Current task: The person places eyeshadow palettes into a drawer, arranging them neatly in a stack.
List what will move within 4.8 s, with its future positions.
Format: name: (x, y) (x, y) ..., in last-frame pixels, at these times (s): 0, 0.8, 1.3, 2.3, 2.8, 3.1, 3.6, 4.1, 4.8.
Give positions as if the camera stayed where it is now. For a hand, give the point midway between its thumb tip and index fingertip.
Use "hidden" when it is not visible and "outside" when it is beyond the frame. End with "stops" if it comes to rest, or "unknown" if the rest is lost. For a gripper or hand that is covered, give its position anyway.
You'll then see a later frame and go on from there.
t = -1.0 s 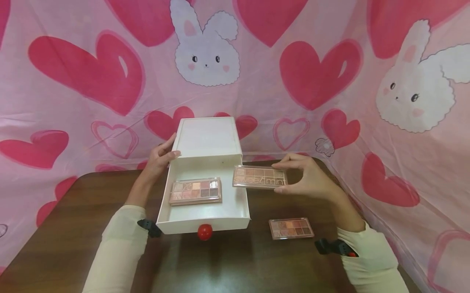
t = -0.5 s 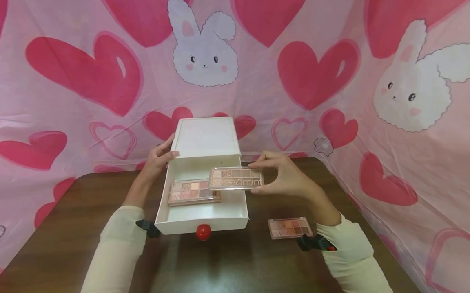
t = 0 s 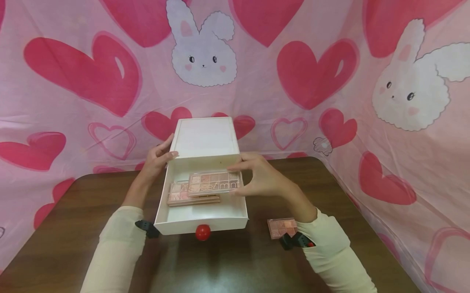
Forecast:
beige eyeshadow palette with lettering: (214, 182) (195, 188) stops
right hand: (228, 184) (208, 188) (209, 190) (251, 189) (282, 213) (297, 222) (304, 230) stops

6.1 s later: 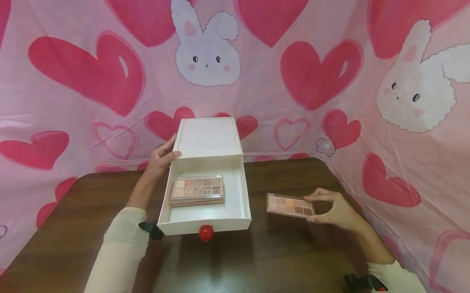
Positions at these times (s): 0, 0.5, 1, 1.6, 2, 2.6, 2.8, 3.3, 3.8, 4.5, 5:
pink and orange eyeshadow palette: (291, 206) (287, 195) (282, 180) (258, 176) (233, 179) (213, 181) (202, 184) (198, 187) stops
right hand: (307, 211) (305, 198) (301, 183) (276, 178) (250, 181) (229, 183) (222, 186) (214, 188) (215, 186) (216, 270) (203, 247)

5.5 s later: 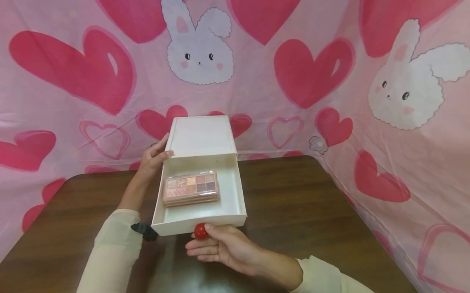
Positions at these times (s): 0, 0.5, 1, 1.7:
white drawer with red knob: (200, 196) (200, 193) (198, 186) (199, 170)
right hand: (194, 235) (194, 230) (192, 220) (195, 191)

